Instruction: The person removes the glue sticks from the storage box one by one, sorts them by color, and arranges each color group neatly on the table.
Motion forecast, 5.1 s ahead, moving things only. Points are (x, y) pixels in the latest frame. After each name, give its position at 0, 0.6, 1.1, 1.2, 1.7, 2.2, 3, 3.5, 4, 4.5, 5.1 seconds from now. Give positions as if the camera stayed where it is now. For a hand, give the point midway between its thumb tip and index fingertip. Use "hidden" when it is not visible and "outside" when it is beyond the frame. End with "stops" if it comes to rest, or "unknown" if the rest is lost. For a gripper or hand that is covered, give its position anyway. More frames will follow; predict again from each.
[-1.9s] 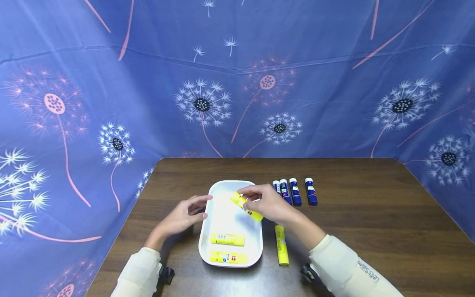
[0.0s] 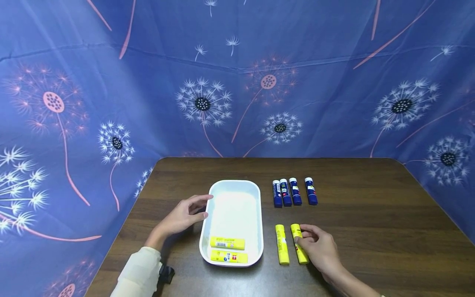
yellow glue stick: (228, 243) (228, 243) (228, 243) (228, 243) (228, 243) (228, 243) (228, 243) (227, 246) (227, 247) (228, 238) (240, 215)
right hand: (304, 236) (303, 234) (308, 229) (310, 225) (277, 198) (235, 214) (221, 239) (221, 249) (221, 248) (222, 239) (235, 211)

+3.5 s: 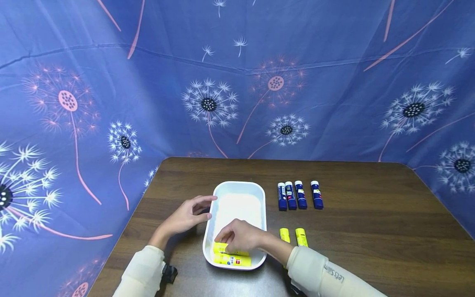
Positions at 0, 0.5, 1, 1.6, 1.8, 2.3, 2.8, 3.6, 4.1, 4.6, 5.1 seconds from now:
yellow glue stick: (231, 249) (231, 250) (232, 241) (245, 219) (254, 211) (293, 207) (310, 219) (319, 246) (319, 248) (324, 248) (324, 248)
right hand: (225, 251) (225, 250) (226, 241) (239, 213) (249, 204) (293, 196) (315, 207) (326, 234) (326, 235) (332, 225) (301, 198)

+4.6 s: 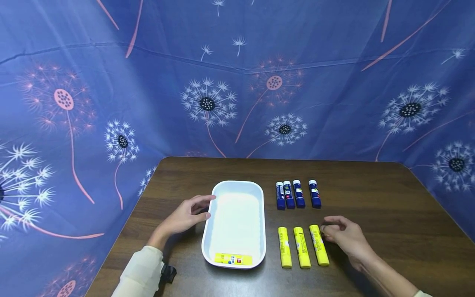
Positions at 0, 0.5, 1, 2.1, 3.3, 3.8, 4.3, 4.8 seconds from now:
yellow glue stick: (234, 259) (234, 259) (234, 259) (234, 259) (231, 260) (233, 243) (245, 218) (270, 202)
right hand: (330, 224) (299, 197) (249, 207) (227, 255) (225, 263) (225, 243) (238, 213) (267, 194)

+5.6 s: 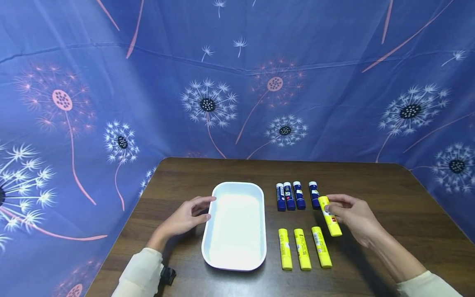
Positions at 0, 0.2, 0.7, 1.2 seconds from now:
yellow glue stick: (330, 216) (337, 228) (338, 244) (336, 248)
right hand: (333, 203) (341, 215) (342, 232) (340, 235)

